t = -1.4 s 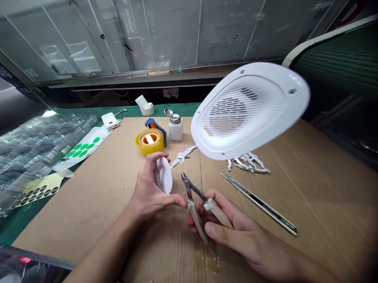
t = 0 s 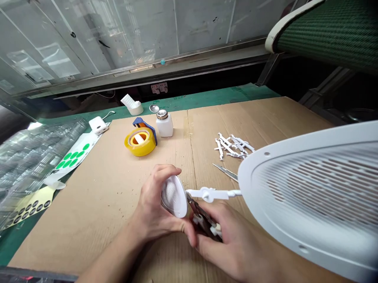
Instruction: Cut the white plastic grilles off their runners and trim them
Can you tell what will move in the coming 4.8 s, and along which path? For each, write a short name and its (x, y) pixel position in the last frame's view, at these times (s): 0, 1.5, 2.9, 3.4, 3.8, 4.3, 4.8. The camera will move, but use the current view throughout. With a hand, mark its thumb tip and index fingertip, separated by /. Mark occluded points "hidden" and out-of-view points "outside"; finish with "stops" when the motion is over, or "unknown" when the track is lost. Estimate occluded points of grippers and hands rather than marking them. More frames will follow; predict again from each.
white oval plastic grille: (174, 197) (105, 209) (112, 203) stops
white oval plastic grille: (322, 200) (194, 207) (190, 198) (183, 201) (153, 171) (155, 169) (168, 182)
white plastic runner: (213, 193) (158, 224) (146, 247) (160, 242) (120, 136) (168, 145) (198, 174)
cream-handled cutting pliers: (204, 219) hidden hidden hidden hidden (192, 196) (198, 211)
left hand: (201, 242)/(179, 172) (119, 226)/(120, 186) (184, 222)/(208, 217) (174, 211)/(197, 204) (134, 151)/(171, 155) (174, 183)/(156, 153) (194, 205)/(171, 163)

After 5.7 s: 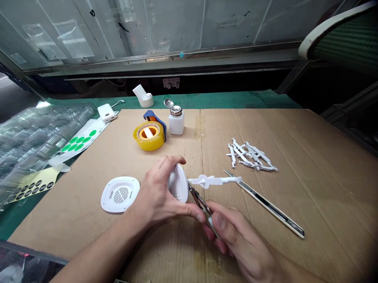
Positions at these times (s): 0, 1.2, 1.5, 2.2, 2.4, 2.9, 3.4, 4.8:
white oval plastic grille: (120, 194) (120, 194) (120, 194) (129, 198) (133, 192) (170, 181) (188, 208) (194, 233)
white oval plastic grille: (178, 183) (167, 167) (109, 160) (121, 191) (117, 188) hidden hidden hidden
white plastic runner: (211, 181) (178, 177) (178, 177) (228, 152) (229, 156) stops
cream-handled cutting pliers: (205, 211) (213, 196) (202, 201) (232, 166) (210, 188) (208, 199) stops
slim utility knife: (266, 204) (266, 204) (266, 204) (266, 204) (266, 204) (245, 181) (247, 180) (254, 205)
left hand: (204, 213)/(185, 164) (185, 179)/(176, 152) (124, 169)/(131, 131) (116, 209)/(137, 179) (126, 222)/(153, 155) (156, 157)/(190, 161) (181, 174)/(220, 197) (194, 191)/(230, 242)
right hand: (208, 213)/(203, 234) (219, 189)/(204, 207) (193, 216)/(193, 208) (229, 174)/(228, 164) (208, 201)/(212, 186) (247, 181)/(240, 181) (248, 182)/(235, 176) (226, 221)/(235, 218)

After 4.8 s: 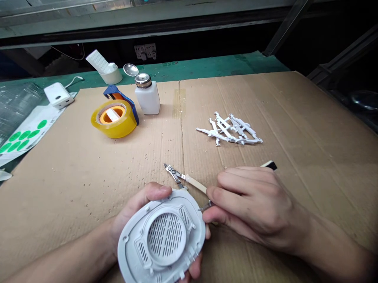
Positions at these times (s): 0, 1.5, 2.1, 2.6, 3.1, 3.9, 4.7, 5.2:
white oval plastic grille: (164, 238) (167, 243) (114, 189) stops
white oval plastic grille: hidden hidden (79, 164) (164, 249) (162, 259) (163, 265) stops
slim utility knife: (237, 187) (231, 162) (237, 144) (223, 167) (234, 192) (232, 193) (234, 195) (220, 205)
left hand: (164, 183)/(209, 238) (169, 189)/(210, 248) (96, 180)/(101, 141) (165, 175)/(214, 254) (169, 181)/(211, 273) (180, 190)/outside (180, 190)/outside (178, 186)/outside
right hand: (204, 215)/(216, 204) (208, 161)/(219, 174) (232, 147)/(228, 142) (217, 183)/(212, 168) (201, 231)/(207, 215) (195, 229)/(210, 219) (196, 240)/(218, 225) (194, 254)/(208, 219)

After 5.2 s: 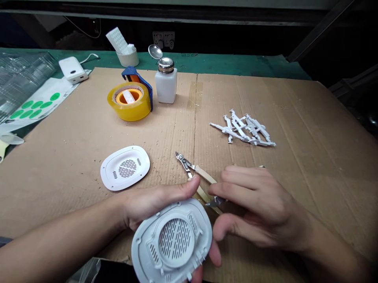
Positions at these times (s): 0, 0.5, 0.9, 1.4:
white oval plastic grille: (172, 241) (179, 234) (181, 233) (178, 231)
slim utility knife: (222, 200) (215, 191) (223, 190) (232, 162)
left hand: (188, 175)/(221, 270) (191, 171)/(218, 259) stops
right hand: (208, 234)/(218, 207) (196, 202)/(211, 200) (201, 186)/(216, 199) (228, 163)/(223, 152)

